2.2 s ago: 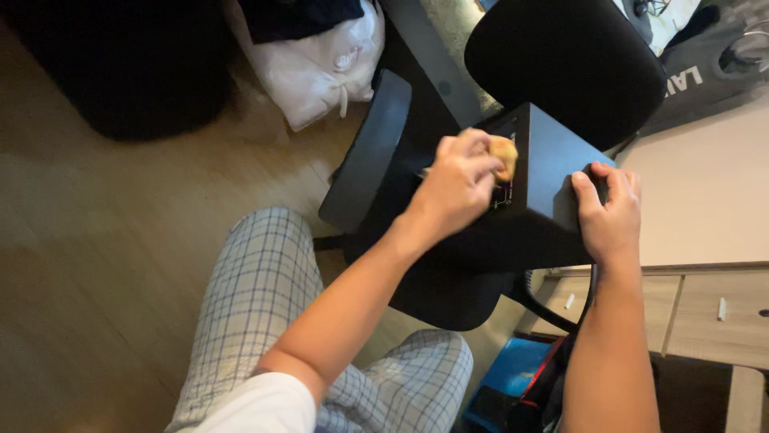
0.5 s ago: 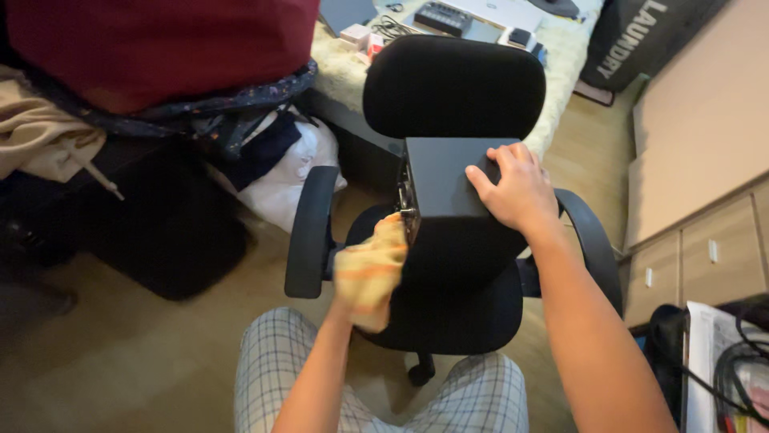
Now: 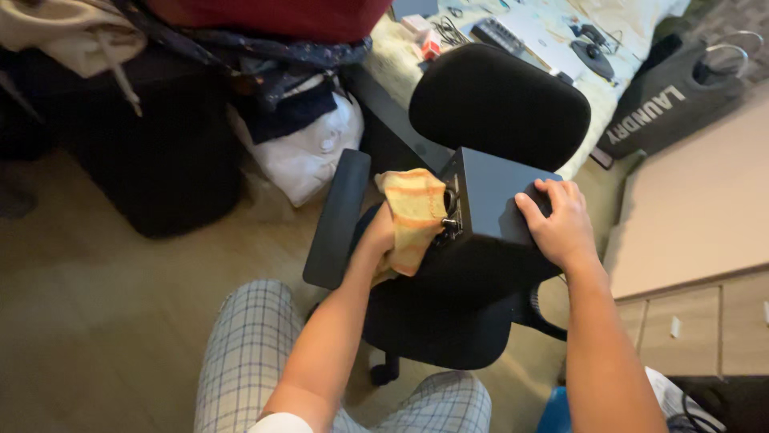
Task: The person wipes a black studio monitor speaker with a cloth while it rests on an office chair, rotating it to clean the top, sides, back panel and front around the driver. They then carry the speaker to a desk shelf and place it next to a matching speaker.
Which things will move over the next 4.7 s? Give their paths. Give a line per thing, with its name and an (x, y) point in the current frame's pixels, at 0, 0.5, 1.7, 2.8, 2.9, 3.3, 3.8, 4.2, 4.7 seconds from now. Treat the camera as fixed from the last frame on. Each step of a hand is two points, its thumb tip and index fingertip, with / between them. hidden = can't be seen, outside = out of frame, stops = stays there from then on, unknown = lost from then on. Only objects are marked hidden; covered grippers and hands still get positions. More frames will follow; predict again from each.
yellow cloth with orange stripes: (411, 216) (416, 215) (402, 236) (417, 233) (417, 232) (408, 229) (405, 232) (408, 240) (424, 195)
left hand: (430, 214)/(429, 191) (439, 196)/(441, 187) (439, 190)/(442, 203) (443, 213)/(443, 209) (446, 208)/(447, 204) (446, 191)/(445, 202) (441, 184)/(441, 199) (431, 220)/(434, 222) (434, 205)/(436, 202)

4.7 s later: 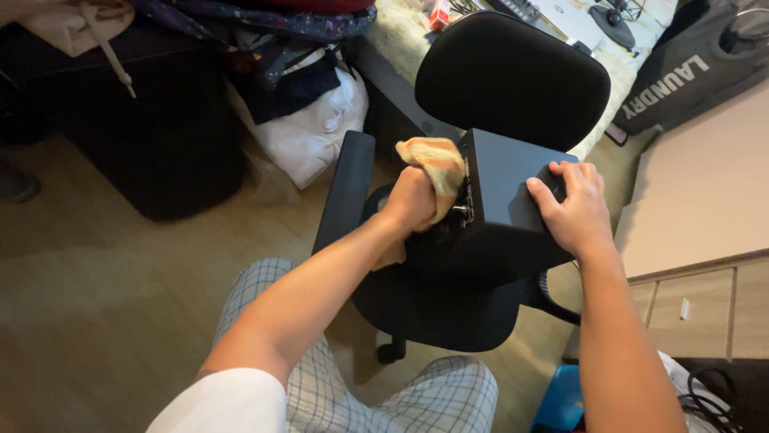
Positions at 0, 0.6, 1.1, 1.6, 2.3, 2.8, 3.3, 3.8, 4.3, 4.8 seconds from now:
yellow cloth with orange stripes: (435, 174) (438, 176) (430, 212) (429, 205) (432, 199) (441, 193) (435, 198) (434, 178) (436, 167) (451, 152)
left hand: (446, 185)/(449, 181) (448, 184)/(454, 169) (447, 189)/(442, 185) (436, 159)/(454, 174) (451, 215)/(452, 193) (451, 207)/(458, 182) (453, 188)/(461, 183) (443, 187)/(450, 166) (446, 184)/(451, 165) (472, 160)/(482, 160)

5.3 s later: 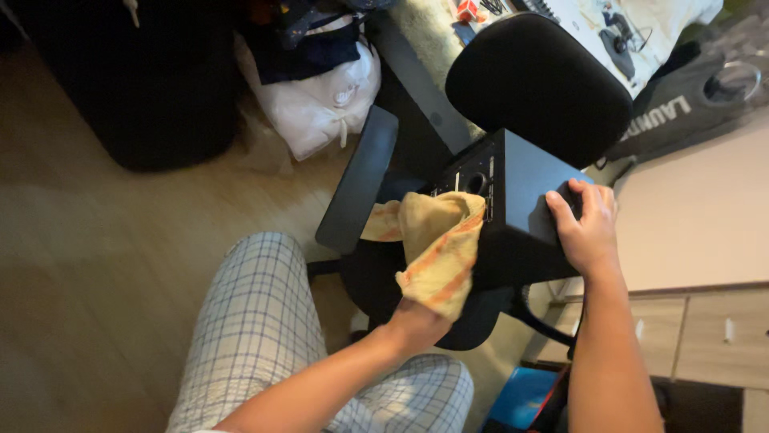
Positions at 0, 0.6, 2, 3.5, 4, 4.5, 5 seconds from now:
black studio monitor speaker: (519, 210) (516, 205) (510, 208) (513, 207) (500, 212) (502, 211) (496, 215)
yellow cloth with orange stripes: (437, 247) (419, 237) (459, 210) (406, 204) (400, 256) (440, 218) (338, 248)
left hand: (457, 293)/(467, 257) (452, 280)/(458, 245) (472, 223)/(471, 207) (455, 200)/(465, 193) (378, 264)/(397, 251) (437, 213)/(446, 196) (413, 204)/(399, 174)
right hand: (551, 197)/(572, 185) (553, 196)/(572, 185) (551, 197)/(570, 185) (546, 193)/(564, 185) stops

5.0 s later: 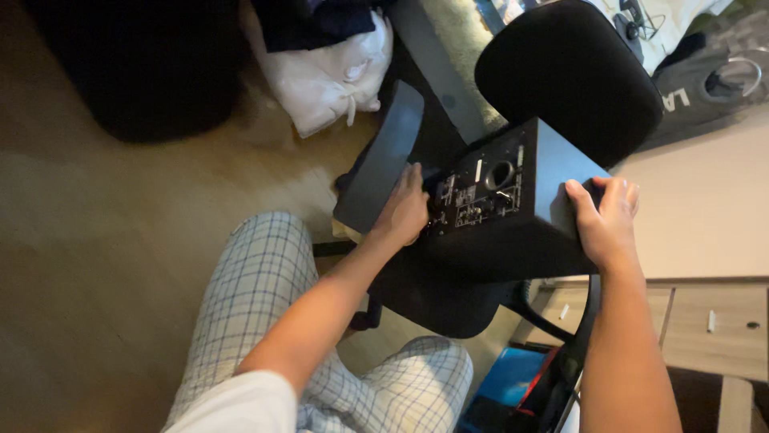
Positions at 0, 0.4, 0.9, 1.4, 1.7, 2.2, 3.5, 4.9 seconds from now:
black studio monitor speaker: (514, 207) (521, 203) (524, 205) (533, 204) (539, 207) (597, 253) (548, 225) (534, 224)
yellow cloth with orange stripes: (348, 231) (382, 249) (406, 258) (391, 246) (487, 324) (548, 368) (500, 322) (556, 397)
left hand: (428, 190)/(415, 158) (432, 257)/(424, 243) (433, 255)/(432, 242) (458, 265)/(441, 243) (529, 340)/(513, 318) (567, 423)/(576, 407) (645, 243)/(657, 185) (640, 226)/(633, 157)
right hand: (570, 186)/(598, 183) (573, 190)/(599, 185) (576, 188)/(604, 184) (593, 182)/(616, 189) (609, 184)/(623, 189) (539, 393)/(522, 363) (490, 292)/(515, 307) (570, 403)/(566, 370)

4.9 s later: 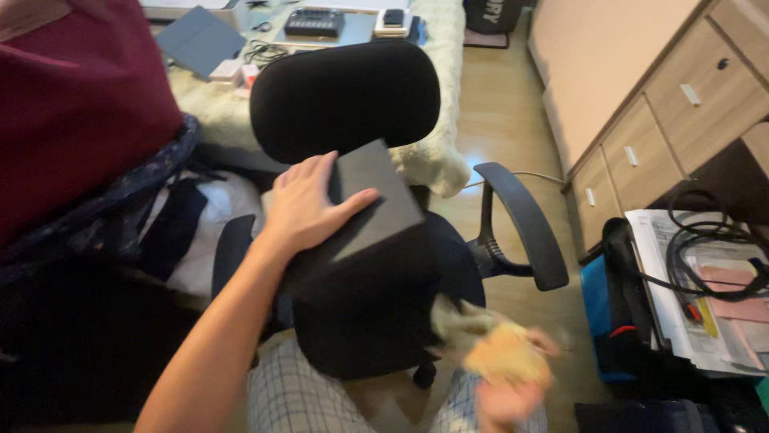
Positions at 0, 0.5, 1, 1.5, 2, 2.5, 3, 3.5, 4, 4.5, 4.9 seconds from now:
black studio monitor speaker: (358, 238) (347, 236) (348, 230) (360, 214) (371, 242) (355, 245) (350, 249) (353, 245) (356, 244) (365, 249) (358, 243)
yellow cloth with orange stripes: (499, 346) (416, 319) (413, 321) (446, 311) (428, 329) (391, 341) (450, 370) (488, 359) (439, 328) (452, 291) (391, 330)
left hand: (370, 197)/(329, 150) (338, 190)/(310, 156) (332, 194)/(256, 191) (269, 168)/(291, 182) (307, 188)/(330, 190) (303, 191)/(325, 194) (254, 174)/(285, 194) (303, 182)/(300, 194) (308, 186)/(308, 199) (294, 188)/(300, 203) (290, 189)/(295, 203)
right hand: (511, 341)/(490, 314) (445, 270)/(428, 269) (445, 271)/(423, 270) (477, 277)/(460, 275) (463, 295)/(440, 299) (414, 329)/(427, 288) (497, 347)/(466, 334) (512, 343)/(491, 324) (433, 311)/(441, 293) (450, 237)/(451, 230) (382, 312)/(390, 301)

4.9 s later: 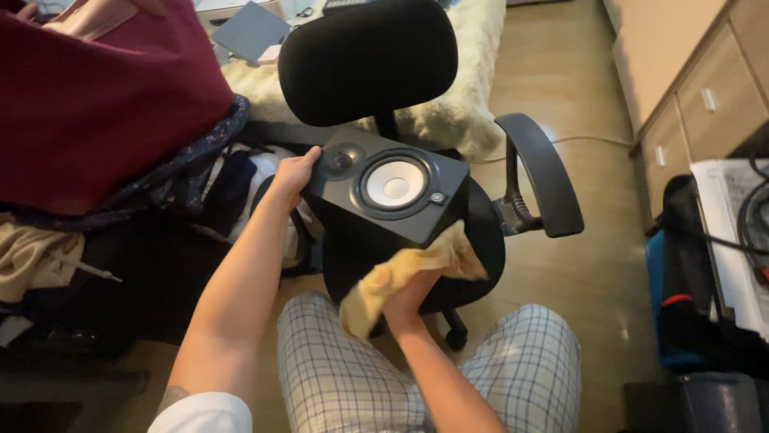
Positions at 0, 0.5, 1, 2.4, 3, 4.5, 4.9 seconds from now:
black studio monitor speaker: (384, 198) (392, 199) (335, 208) (352, 199) (353, 195) (324, 217) (324, 217)
yellow cloth with orange stripes: (406, 274) (366, 271) (411, 187) (439, 182) (336, 213) (258, 307) (323, 294)
left hand: (317, 147)/(323, 162) (306, 149)/(317, 161) (317, 220)/(276, 195) (314, 208)/(280, 190) (318, 212)/(279, 189) (253, 307)/(256, 290) (328, 312)/(305, 281)
right hand: (397, 257)/(405, 247) (363, 276)/(357, 272) (460, 171)/(467, 130) (432, 182)/(440, 181) (369, 239)/(358, 232) (421, 307)/(414, 289) (402, 368)/(397, 338)

